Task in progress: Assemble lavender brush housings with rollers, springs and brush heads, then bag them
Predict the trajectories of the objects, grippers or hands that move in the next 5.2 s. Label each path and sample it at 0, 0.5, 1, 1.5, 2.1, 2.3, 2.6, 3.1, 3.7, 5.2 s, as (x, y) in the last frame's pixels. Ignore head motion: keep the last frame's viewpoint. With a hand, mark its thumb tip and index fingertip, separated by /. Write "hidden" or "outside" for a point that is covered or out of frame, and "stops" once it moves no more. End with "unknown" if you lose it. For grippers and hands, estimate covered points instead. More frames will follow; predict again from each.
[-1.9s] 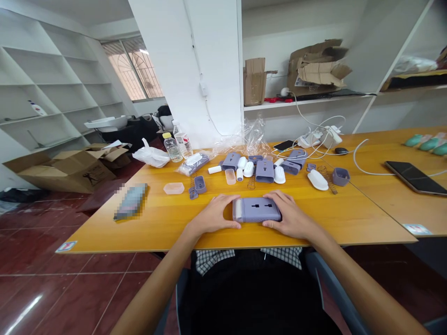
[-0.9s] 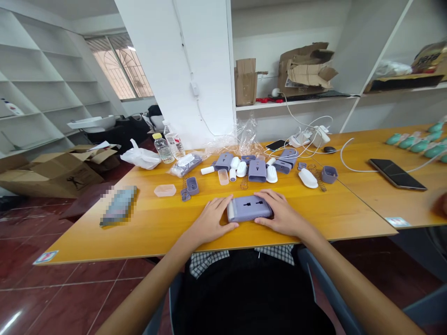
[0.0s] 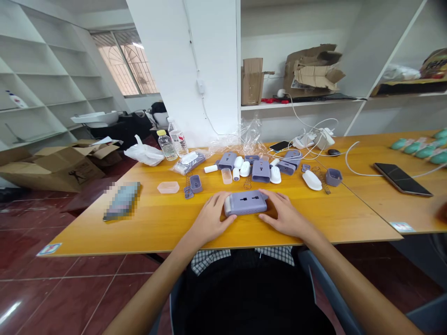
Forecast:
lavender brush housing with translucent end cap: (246, 203) (243, 201) (242, 198) (242, 198) (242, 198) (242, 198) (242, 198) (243, 192) (240, 194) (244, 198)
white oval brush head: (275, 175) (275, 175) (275, 175) (275, 175) (275, 175) (275, 175) (275, 175) (275, 175) (278, 177) (254, 185)
left hand: (233, 214)/(231, 195) (229, 214)/(230, 198) (211, 210)/(215, 196) (214, 211)/(216, 197) (215, 211)/(215, 198) (215, 211)/(215, 198) (215, 212)/(215, 196) (236, 205)/(239, 181) (233, 208)/(235, 186) (238, 205)/(238, 183)
right hand: (260, 213)/(257, 192) (262, 208)/(255, 193) (273, 204)/(264, 186) (270, 205)/(262, 193) (270, 205)/(263, 194) (270, 205)/(262, 194) (269, 191)/(271, 173) (268, 178)/(273, 170) (276, 182)/(276, 174) (257, 191)/(254, 183)

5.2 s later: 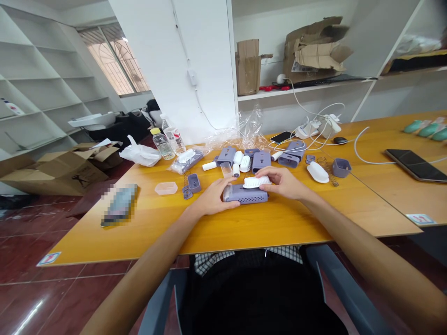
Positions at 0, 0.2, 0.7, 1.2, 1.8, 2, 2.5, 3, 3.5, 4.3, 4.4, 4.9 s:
lavender brush housing with translucent end cap: (245, 195) (245, 196) (246, 198) (247, 201) stops
white oval brush head: (256, 182) (256, 183) (253, 187) (251, 188) (251, 188) (251, 188) (253, 192) stops
left hand: (239, 204)/(238, 179) (240, 207)/(241, 183) (241, 211)/(243, 184) (243, 198)/(243, 186) (242, 196)/(242, 187) (243, 196)/(243, 187) (246, 201)/(244, 190) (245, 200)/(245, 189) (246, 205)/(247, 189) (247, 210)/(246, 187) stops
right hand: (259, 188)/(256, 180) (259, 189)/(257, 180) (258, 195)/(252, 184) (256, 198)/(253, 184) (262, 188)/(258, 179) (262, 188)/(259, 181) (259, 204)/(252, 186) (260, 201)/(253, 186) stops

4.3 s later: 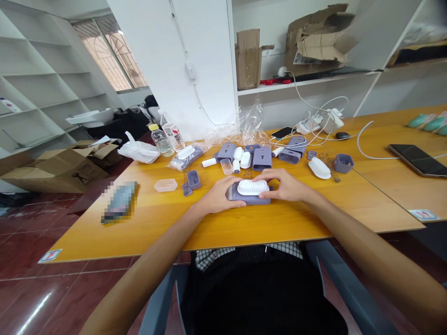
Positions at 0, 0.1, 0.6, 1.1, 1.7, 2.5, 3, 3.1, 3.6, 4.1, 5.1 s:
right hand: (258, 197)/(251, 184) (258, 196)/(251, 183) (259, 196)/(252, 184) (264, 192)/(256, 181) (261, 191)/(255, 181) (259, 191)/(255, 179) (258, 192)/(255, 181) (258, 192)/(255, 182) (259, 193)/(254, 180) (260, 191)/(255, 176) (260, 186)/(256, 176)

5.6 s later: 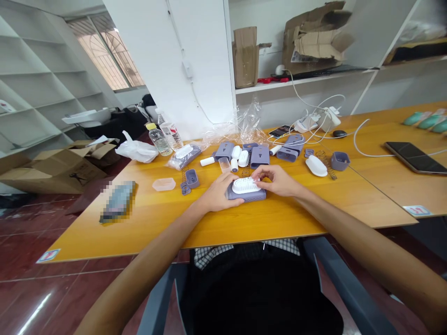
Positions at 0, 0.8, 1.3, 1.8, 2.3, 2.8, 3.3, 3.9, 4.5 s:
left hand: (244, 202)/(240, 182) (243, 199)/(239, 180) (242, 199)/(239, 181) (244, 196)/(243, 183) (246, 196)/(244, 182) (245, 196)/(245, 183) (246, 195)/(244, 174) (242, 193)/(241, 175) (243, 194)/(241, 178)
right hand: (254, 184)/(254, 181) (257, 186)/(257, 179) (256, 188)/(254, 176) (249, 193)/(244, 179) (250, 192)/(248, 178) (254, 192)/(253, 180) (249, 189)/(248, 179) (253, 184)/(249, 176) (253, 182)/(253, 183)

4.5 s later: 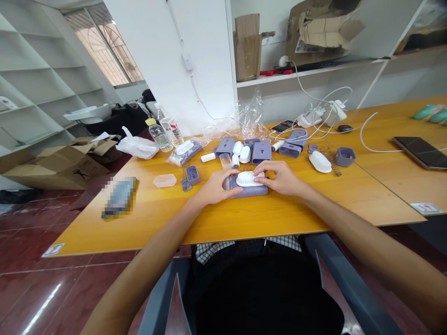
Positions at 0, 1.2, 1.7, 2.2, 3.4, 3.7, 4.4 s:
right hand: (254, 179)/(253, 179) (254, 191)/(249, 174) (256, 190)/(251, 176) (254, 186)/(248, 173) (254, 179)/(248, 173) stops

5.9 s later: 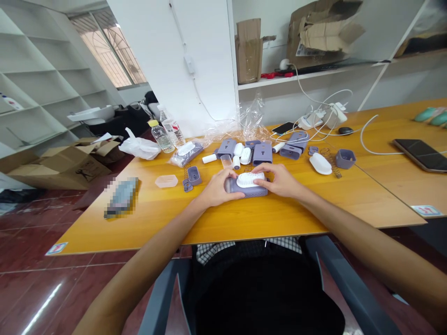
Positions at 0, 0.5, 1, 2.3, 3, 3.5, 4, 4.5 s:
left hand: (246, 196)/(237, 180) (247, 196)/(237, 179) (247, 197)/(238, 180) (218, 199)/(219, 183) (219, 203)/(221, 188) (218, 203)/(221, 189) (210, 198)/(210, 187) (202, 195)/(200, 188)
right hand: (255, 181)/(251, 175) (256, 183)/(253, 178) (253, 183)/(250, 180) (273, 191)/(267, 178) (272, 192)/(268, 179) stops

